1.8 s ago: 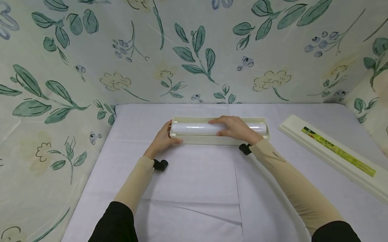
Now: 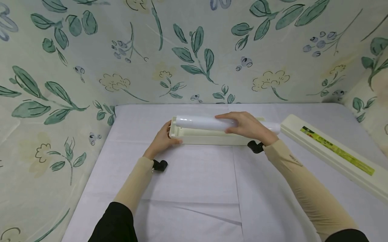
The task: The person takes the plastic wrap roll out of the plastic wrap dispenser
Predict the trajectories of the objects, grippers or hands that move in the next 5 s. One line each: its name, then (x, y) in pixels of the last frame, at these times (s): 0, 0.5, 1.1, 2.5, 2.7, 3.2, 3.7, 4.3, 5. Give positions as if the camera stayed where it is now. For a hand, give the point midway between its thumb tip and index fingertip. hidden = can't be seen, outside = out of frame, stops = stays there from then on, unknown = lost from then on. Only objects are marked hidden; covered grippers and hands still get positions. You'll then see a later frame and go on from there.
white plastic wrap roll: (228, 125) (232, 125) (236, 125) (245, 126) (247, 126) (250, 126) (254, 126) (259, 126) (266, 127)
right hand: (224, 125) (228, 125) (232, 126) (241, 125) (242, 125) (245, 125) (250, 125) (253, 125) (261, 125)

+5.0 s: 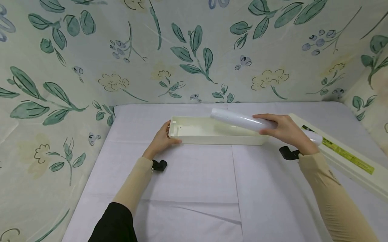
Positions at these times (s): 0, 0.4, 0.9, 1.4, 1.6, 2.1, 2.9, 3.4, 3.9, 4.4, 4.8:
white plastic wrap roll: (266, 126) (271, 127) (276, 129) (282, 130) (283, 131) (286, 133) (296, 135) (302, 136) (307, 138) (315, 142) (323, 145)
right hand: (261, 124) (265, 125) (270, 126) (274, 128) (276, 128) (279, 128) (288, 130) (294, 132) (299, 133) (307, 136) (315, 138)

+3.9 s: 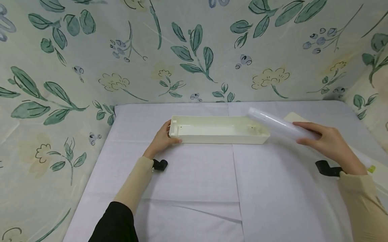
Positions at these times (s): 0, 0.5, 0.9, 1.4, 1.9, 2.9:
white plastic wrap roll: (308, 137) (316, 141) (324, 144) (330, 148) (332, 151) (322, 159)
right hand: (300, 133) (307, 135) (316, 137) (323, 140) (324, 144) (316, 151)

